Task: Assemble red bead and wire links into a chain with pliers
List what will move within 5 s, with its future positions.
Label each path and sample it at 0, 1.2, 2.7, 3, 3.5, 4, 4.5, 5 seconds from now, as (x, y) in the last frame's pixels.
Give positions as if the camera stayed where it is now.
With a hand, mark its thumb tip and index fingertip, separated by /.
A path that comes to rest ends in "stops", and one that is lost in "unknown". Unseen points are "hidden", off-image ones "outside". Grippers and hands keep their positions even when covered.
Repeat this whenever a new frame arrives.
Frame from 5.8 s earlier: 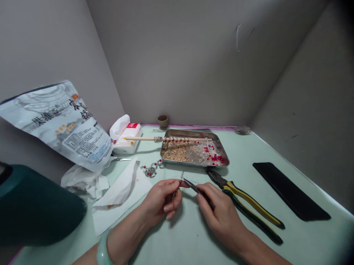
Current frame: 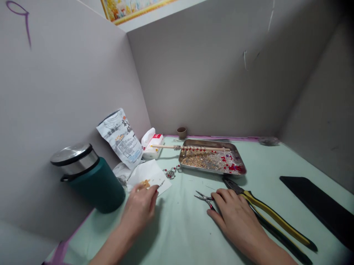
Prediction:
small red-and-black needle-nose pliers: (210, 201) (210, 201) (209, 188) (209, 190) stops
red bead and wire link chain: (159, 186) (164, 191) (194, 175) (193, 176) (195, 179) stops
left hand: (155, 191)/(157, 188) (161, 195)/(165, 195) (193, 176)/(197, 178) (193, 177)/(196, 180) (198, 181)/(194, 183) stops
right hand: (212, 208)/(212, 202) (212, 207)/(213, 202) (206, 187)/(204, 195) (207, 191)/(205, 197) (207, 194)/(205, 198) (207, 196)/(205, 199) (207, 194)/(204, 199) (207, 195)/(207, 203)

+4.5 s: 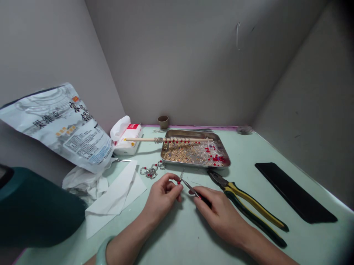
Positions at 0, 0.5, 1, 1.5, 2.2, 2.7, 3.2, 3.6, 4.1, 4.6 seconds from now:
left hand: (183, 184)/(180, 183) (183, 182)/(180, 184) (179, 182)/(178, 189) (179, 181)/(177, 192) (177, 184)/(180, 194) (180, 181)/(179, 185) (184, 184)/(180, 187) (183, 183)/(180, 186) (181, 182)/(181, 190) (179, 181)/(182, 190)

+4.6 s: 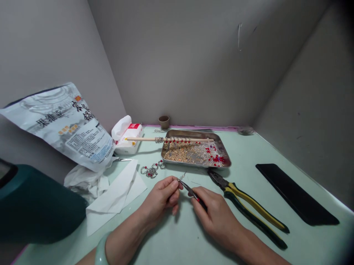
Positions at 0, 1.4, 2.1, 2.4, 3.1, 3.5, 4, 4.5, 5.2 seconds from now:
left hand: (179, 180)/(182, 189) (178, 181)/(176, 193) (180, 182)/(185, 185) (182, 181)/(185, 187) (182, 184)/(184, 194) (184, 185)/(183, 196) (184, 184)/(182, 195) (181, 178)/(185, 183) (181, 180)/(187, 187)
right hand: (193, 199)/(193, 205) (192, 200)/(188, 206) (191, 197)/(188, 206) (192, 198)/(188, 207) (193, 199)/(189, 206) (190, 200)/(188, 209) (190, 199)/(188, 208) (193, 196)/(187, 207) (189, 196)/(191, 209)

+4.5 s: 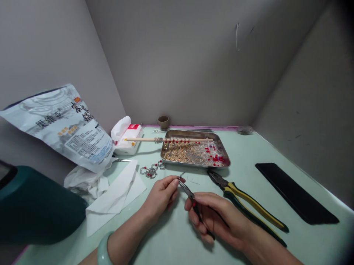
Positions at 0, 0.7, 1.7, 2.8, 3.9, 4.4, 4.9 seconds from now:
small red-and-black needle-nose pliers: (193, 200) (193, 196) (193, 197) (194, 196) (194, 195) stops
left hand: (180, 178)/(184, 183) (180, 180)/(186, 187) (180, 180)/(187, 180) (180, 178)/(186, 184) (181, 181)/(185, 191) (181, 181)/(185, 189) (182, 182)/(186, 188)
right hand: (192, 196)/(186, 207) (189, 196)/(190, 209) (189, 199)/(193, 211) (192, 198)/(196, 209) (191, 196)/(195, 209) (195, 192)/(195, 203) (194, 193)/(196, 207)

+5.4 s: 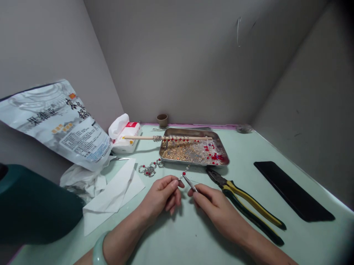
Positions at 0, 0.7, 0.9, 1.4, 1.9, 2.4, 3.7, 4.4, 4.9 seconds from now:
small red-and-black needle-nose pliers: (195, 191) (194, 193) (194, 192) (194, 193) (194, 192) (194, 192) (190, 209) (197, 190) (199, 189)
red bead and wire link chain: (184, 174) (184, 175) (184, 175) (183, 174) (184, 174) (186, 174) (178, 185) (175, 176) (180, 177)
left hand: (180, 179)/(183, 187) (179, 178)/(184, 188) (179, 178)/(183, 189) (179, 182)/(181, 192) (180, 179)/(183, 186) (180, 178)/(181, 187) (183, 184)/(182, 192) (171, 173)/(167, 176) (178, 180)/(178, 177)
right hand: (193, 192)/(192, 203) (191, 194)/(195, 207) (192, 193)/(194, 207) (191, 194)/(193, 207) (192, 193)/(192, 206) (192, 196)/(192, 206) (192, 213)/(194, 221) (194, 193)/(190, 197) (196, 190)/(195, 199)

